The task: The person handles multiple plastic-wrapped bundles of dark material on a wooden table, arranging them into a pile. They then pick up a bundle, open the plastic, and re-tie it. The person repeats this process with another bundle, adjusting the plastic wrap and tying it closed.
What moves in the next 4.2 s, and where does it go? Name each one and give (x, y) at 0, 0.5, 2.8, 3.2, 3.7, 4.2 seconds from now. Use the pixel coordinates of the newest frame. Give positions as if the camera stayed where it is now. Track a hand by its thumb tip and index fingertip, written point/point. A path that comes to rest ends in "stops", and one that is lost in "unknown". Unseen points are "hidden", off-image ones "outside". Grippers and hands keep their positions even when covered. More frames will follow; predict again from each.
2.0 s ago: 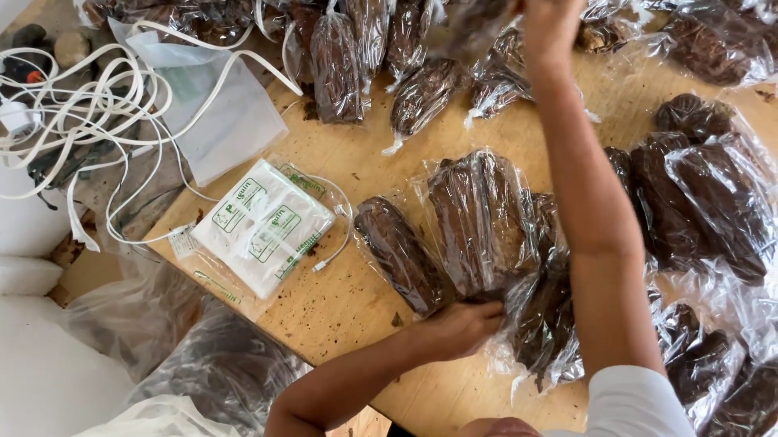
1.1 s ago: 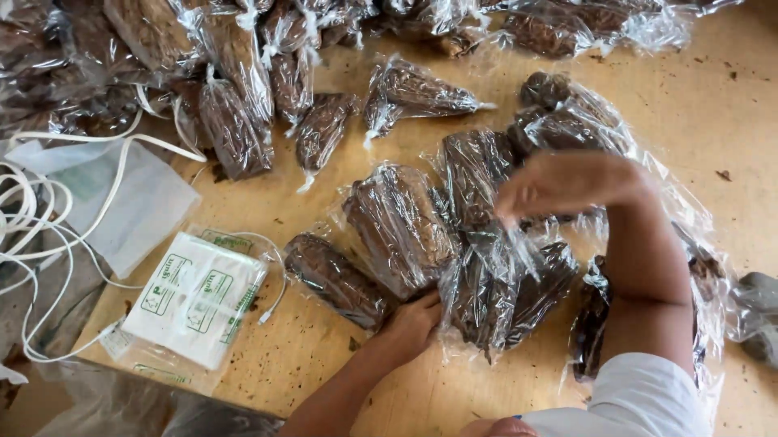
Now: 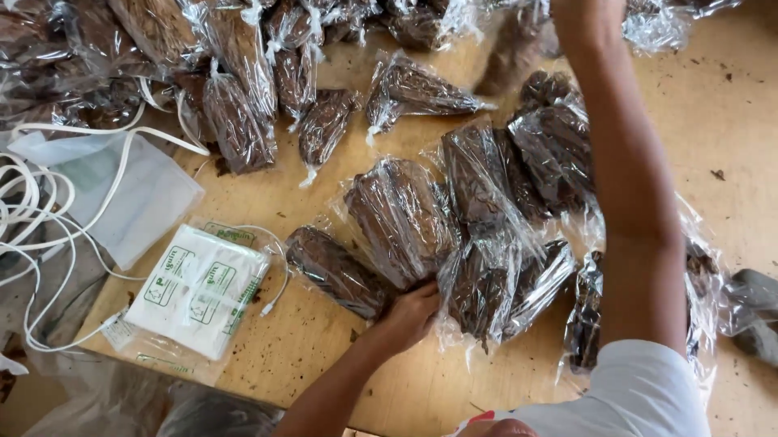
golden brown bundle in clear plastic: (489, 56) (549, 95) (615, 133) (532, 194) (551, 205) (551, 205)
tapered brown bundle in knotted plastic: (417, 91) (417, 91) (417, 91) (417, 91) (413, 95) (425, 67)
left hand: (438, 310)/(445, 305) (431, 312)/(436, 305) (430, 310)/(438, 291) (434, 322)/(438, 304) (444, 308)/(449, 298) (435, 300)/(444, 292)

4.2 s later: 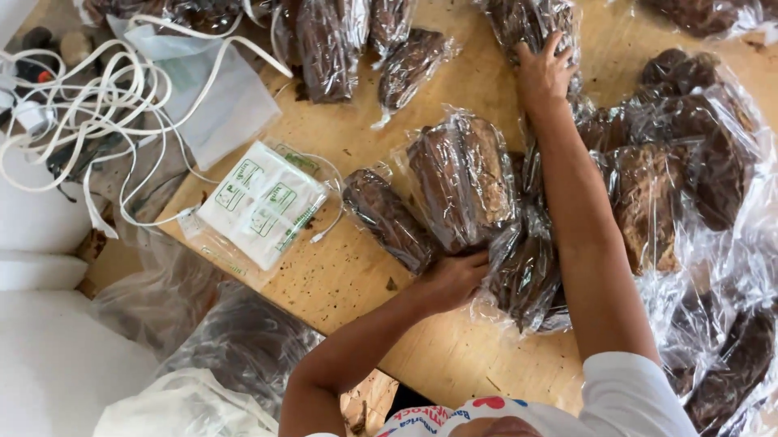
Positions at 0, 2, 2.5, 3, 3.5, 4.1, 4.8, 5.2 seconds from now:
tapered brown bundle in knotted plastic: (536, 29) hidden outside stops
long dark bundle in clear plastic bag: (735, 376) (735, 376) (735, 376) outside outside outside outside outside
right hand: (525, 64)/(523, 57) outside outside/(764, 433) outside outside outside outside outside

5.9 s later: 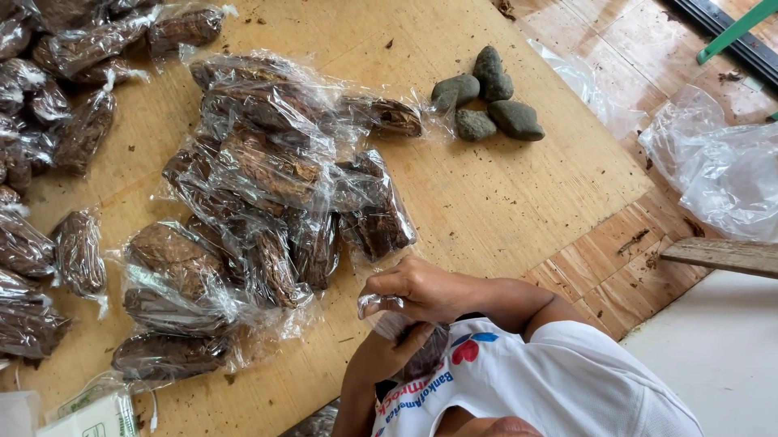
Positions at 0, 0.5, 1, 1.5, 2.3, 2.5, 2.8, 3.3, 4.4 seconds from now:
long dark bundle in clear plastic bag: (416, 345) (411, 345) (364, 309) (355, 274) (352, 284) (342, 279) (324, 271) (324, 274) (395, 323)
left hand: (430, 328)/(433, 325) (441, 345)/(450, 337) (320, 299)/(343, 300) (298, 238)/(315, 242) (278, 245)/(301, 258) (255, 256)/(277, 265) (233, 264)/(257, 267) (235, 268)/(255, 265) (390, 260)/(390, 277)
right hand: (369, 312)/(358, 310) (359, 306)/(352, 301) (390, 334)/(320, 265) (355, 295)/(323, 232) (364, 305)/(343, 284) (365, 300)/(336, 274) (355, 289)/(327, 260) (363, 288)/(331, 267) (363, 269)/(352, 274)

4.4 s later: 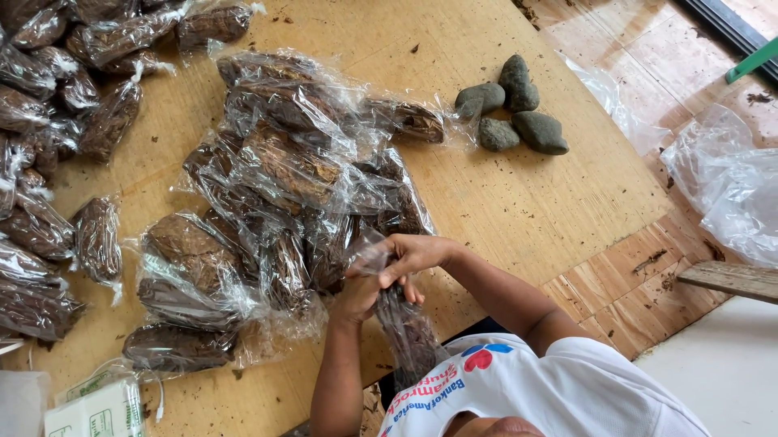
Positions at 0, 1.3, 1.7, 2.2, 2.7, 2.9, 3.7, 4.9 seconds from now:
long dark bundle in clear plastic bag: (407, 330) (460, 347) (454, 376) (403, 376) (386, 414) (383, 425) (353, 335) (360, 307)
left hand: (405, 267)/(404, 284) (434, 307)/(440, 323) (428, 334)/(438, 353) (367, 333)/(384, 355) (410, 359)/(409, 390) (411, 371)/(403, 406) (360, 368)/(348, 347) (386, 339)/(372, 341)
right hand: (378, 274)/(366, 278) (415, 259)/(415, 278) (456, 255)/(445, 273) (468, 334)/(440, 305) (416, 363)/(414, 345) (421, 358)/(437, 345) (405, 350)/(383, 342) (381, 346)/(373, 353)

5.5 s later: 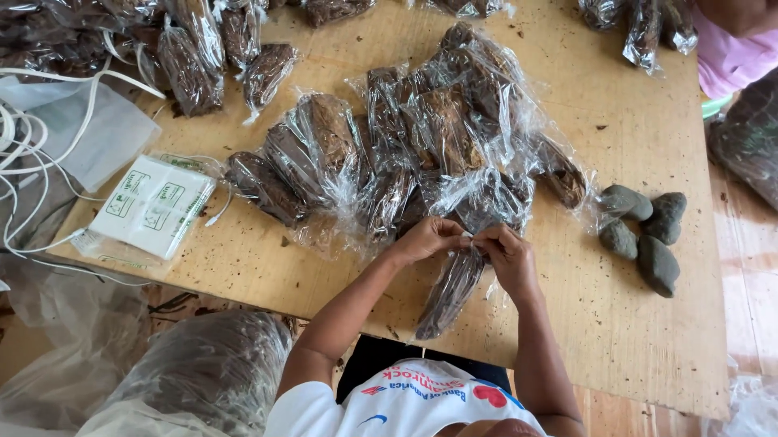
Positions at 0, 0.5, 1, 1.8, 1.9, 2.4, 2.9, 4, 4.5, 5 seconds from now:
long dark bundle in clear plastic bag: (451, 291) (463, 281) (462, 292) (464, 294) (459, 293) (434, 284) (434, 287) (430, 289) (429, 293) (425, 232)
left hand: (471, 243)/(470, 244) (465, 229)/(464, 230) (469, 242)/(468, 239) (468, 240)/(470, 238) (465, 241)/(469, 236) (467, 233)/(466, 223) (475, 239)/(474, 227) (466, 247)/(474, 238) (466, 253)/(472, 255) (403, 184)/(406, 176)
right hand: (479, 234)/(477, 234) (474, 231)/(473, 218) (470, 246)/(472, 240) (469, 244)/(477, 246) (467, 243)/(474, 246) (468, 239)/(474, 218) (472, 244)/(474, 237) (484, 238)/(484, 234) (493, 238)/(494, 234) (425, 275)/(440, 229)

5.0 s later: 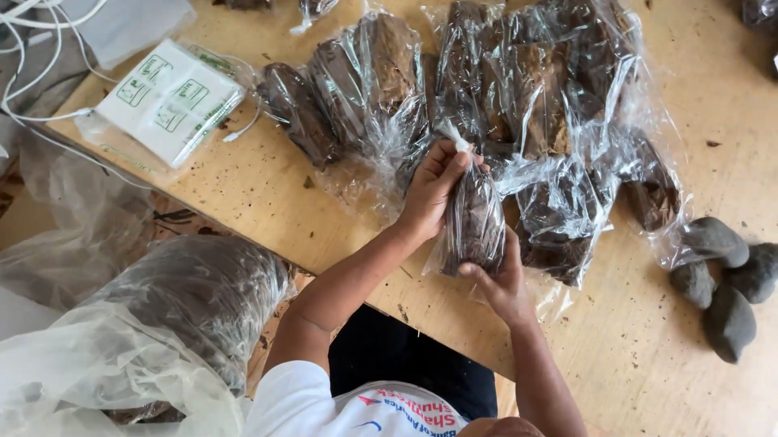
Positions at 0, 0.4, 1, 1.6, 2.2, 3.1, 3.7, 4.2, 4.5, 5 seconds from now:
long dark bundle in clear plastic bag: (474, 221) (480, 219) (489, 219) (509, 217) (526, 219) (536, 240) hidden hidden hidden hidden
left hand: (467, 157)/(471, 148) (468, 156)/(468, 135) (443, 140)/(448, 125) (444, 142)/(452, 123) (494, 212)/(512, 181) (490, 201)/(491, 211) outside (556, 226)/(579, 191) (551, 289)/(592, 264) (552, 241)/(571, 231)
right hand: (458, 270)/(490, 221) (477, 256)/(494, 229) (490, 253)/(509, 229) (514, 243)/(534, 225) (536, 239)/(554, 233) (659, 261)/(667, 239) (682, 260)/(693, 258) (679, 262)/(690, 259) (674, 260)/(684, 256) (593, 258)/(612, 224)

